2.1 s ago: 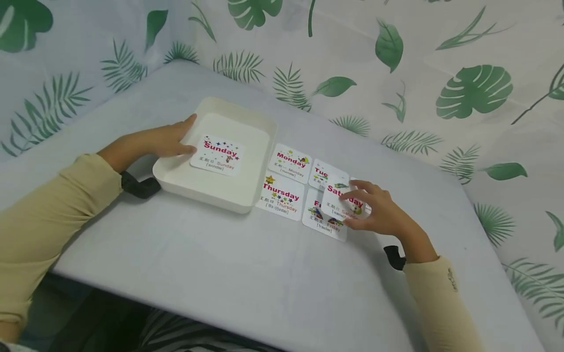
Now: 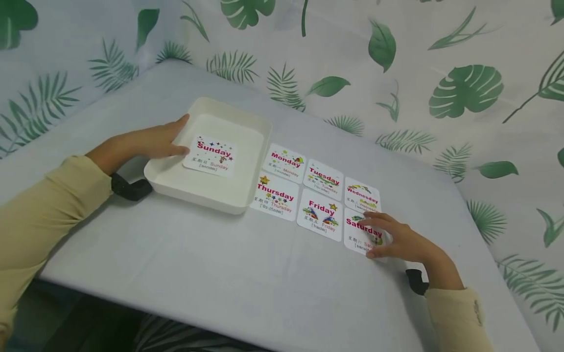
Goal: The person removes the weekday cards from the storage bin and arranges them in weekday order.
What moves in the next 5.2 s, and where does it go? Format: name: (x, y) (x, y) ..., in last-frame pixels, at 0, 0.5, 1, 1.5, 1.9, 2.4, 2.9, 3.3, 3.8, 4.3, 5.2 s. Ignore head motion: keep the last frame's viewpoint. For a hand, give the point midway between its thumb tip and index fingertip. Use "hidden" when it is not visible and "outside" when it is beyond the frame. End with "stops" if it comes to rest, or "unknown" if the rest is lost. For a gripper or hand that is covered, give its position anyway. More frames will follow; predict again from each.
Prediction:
Sunday card: (211, 156) (211, 156) (211, 156) (211, 156) (211, 155) (212, 156) (209, 155) (252, 156) (306, 234) (311, 264) (309, 263)
right hand: (370, 238) (370, 237) (321, 173) (226, 152) (223, 155) (222, 157) (222, 158) (267, 161) (319, 240) (321, 272) (318, 271)

